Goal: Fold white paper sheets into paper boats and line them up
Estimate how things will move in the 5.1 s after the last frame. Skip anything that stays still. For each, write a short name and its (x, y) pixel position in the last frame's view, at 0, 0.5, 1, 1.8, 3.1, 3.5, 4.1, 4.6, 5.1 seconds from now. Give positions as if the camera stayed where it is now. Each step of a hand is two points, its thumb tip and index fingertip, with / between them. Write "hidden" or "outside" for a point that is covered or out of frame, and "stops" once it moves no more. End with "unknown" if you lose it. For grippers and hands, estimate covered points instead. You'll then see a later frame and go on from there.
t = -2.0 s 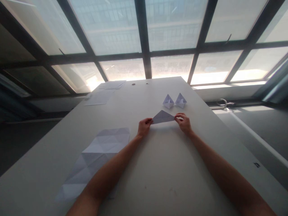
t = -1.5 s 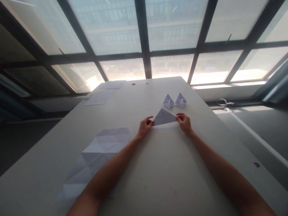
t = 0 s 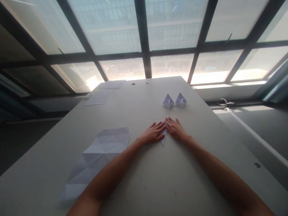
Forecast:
white paper folded into a triangle/diamond: (164, 131) (165, 129) (164, 131) (165, 130) (161, 124) (163, 123) stops
left hand: (164, 137)/(167, 126) (164, 135)/(167, 126) (162, 132)/(167, 125) (165, 136)/(167, 125) (156, 126)/(159, 124) (162, 129)/(160, 125) (155, 124)/(157, 117) (156, 123)/(159, 119) (158, 129)/(162, 120)
right hand: (166, 126)/(164, 121) (171, 122)/(171, 116) (162, 139)/(159, 122) (168, 123)/(169, 118) (167, 126)/(167, 120) (169, 125)/(167, 121) (166, 126)/(165, 116) (168, 122)/(164, 122) (169, 125)/(162, 122)

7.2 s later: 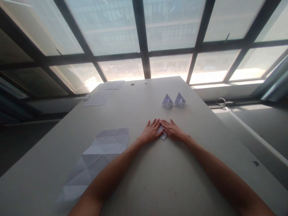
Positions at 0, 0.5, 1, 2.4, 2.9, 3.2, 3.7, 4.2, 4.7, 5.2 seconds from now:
left hand: (164, 131)/(162, 121) (159, 129)/(162, 121) (160, 129)/(162, 122) (156, 126)/(161, 123) (157, 131)/(163, 128) (157, 129)/(162, 127) (157, 125)/(160, 125) (156, 124)/(158, 120) (156, 125)/(159, 120) (158, 127)/(160, 122)
right hand: (163, 130)/(159, 122) (164, 130)/(160, 122) (173, 123)/(169, 116) (166, 128)/(163, 121) (168, 127)/(164, 121) (174, 125)/(167, 123) (168, 125)/(166, 124) (168, 122)/(167, 123) (169, 123)/(169, 124) (164, 129)/(160, 124)

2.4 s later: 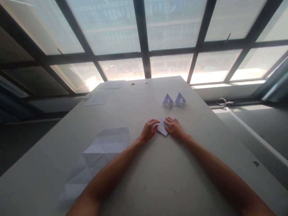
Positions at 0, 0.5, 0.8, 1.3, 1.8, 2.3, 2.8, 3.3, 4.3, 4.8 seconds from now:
left hand: (156, 126)/(161, 122) (157, 131)/(163, 127) (157, 129)/(162, 127) (158, 124)/(160, 124) (156, 124)/(158, 119) (156, 124)/(159, 120) (158, 127)/(160, 122) (164, 131)/(162, 121) (164, 131)/(163, 122) unknown
right hand: (166, 128)/(163, 121) (168, 126)/(164, 121) (174, 125)/(167, 123) (168, 124)/(166, 124) (169, 122)/(167, 123) (169, 123)/(169, 124) (164, 128)/(160, 124) (163, 130)/(160, 121) (170, 118)/(164, 119) (176, 116)/(173, 119)

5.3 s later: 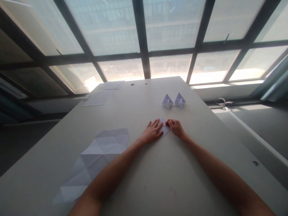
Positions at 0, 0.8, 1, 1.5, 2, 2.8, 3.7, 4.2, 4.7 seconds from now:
right hand: (168, 120)/(166, 125) (165, 123)/(164, 129) (166, 124)/(163, 128) (164, 129)/(161, 127) (163, 130)/(160, 128) (173, 120)/(169, 118) (166, 128)/(165, 125) (167, 127)/(165, 125) (170, 124)/(167, 125)

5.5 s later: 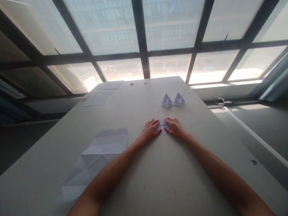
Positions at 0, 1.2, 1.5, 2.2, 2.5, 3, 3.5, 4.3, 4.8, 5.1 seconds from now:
left hand: (161, 130)/(161, 122) (157, 125)/(161, 123) (160, 130)/(161, 123) (161, 130)/(157, 120) (160, 129)/(150, 120) (162, 130)/(162, 121) stops
right hand: (166, 129)/(163, 120) (166, 124)/(160, 123) (165, 129)/(161, 125) (160, 129)/(161, 120) (160, 129)/(162, 120) (160, 130)/(161, 121) (160, 130)/(161, 121) stops

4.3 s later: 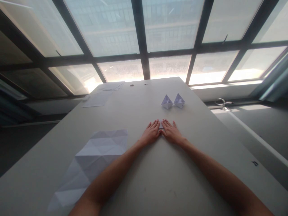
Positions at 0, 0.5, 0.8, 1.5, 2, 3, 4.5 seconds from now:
left hand: (161, 131)/(161, 122) (161, 130)/(161, 122) (160, 130)/(160, 122) (159, 128)/(159, 124) (156, 125)/(159, 122) (163, 131)/(162, 122) (159, 129)/(161, 123)
right hand: (160, 130)/(161, 122) (161, 129)/(161, 122) (161, 129)/(161, 122) (163, 128)/(161, 123) (167, 125)/(163, 120) (162, 129)/(160, 121) (163, 129)/(160, 123)

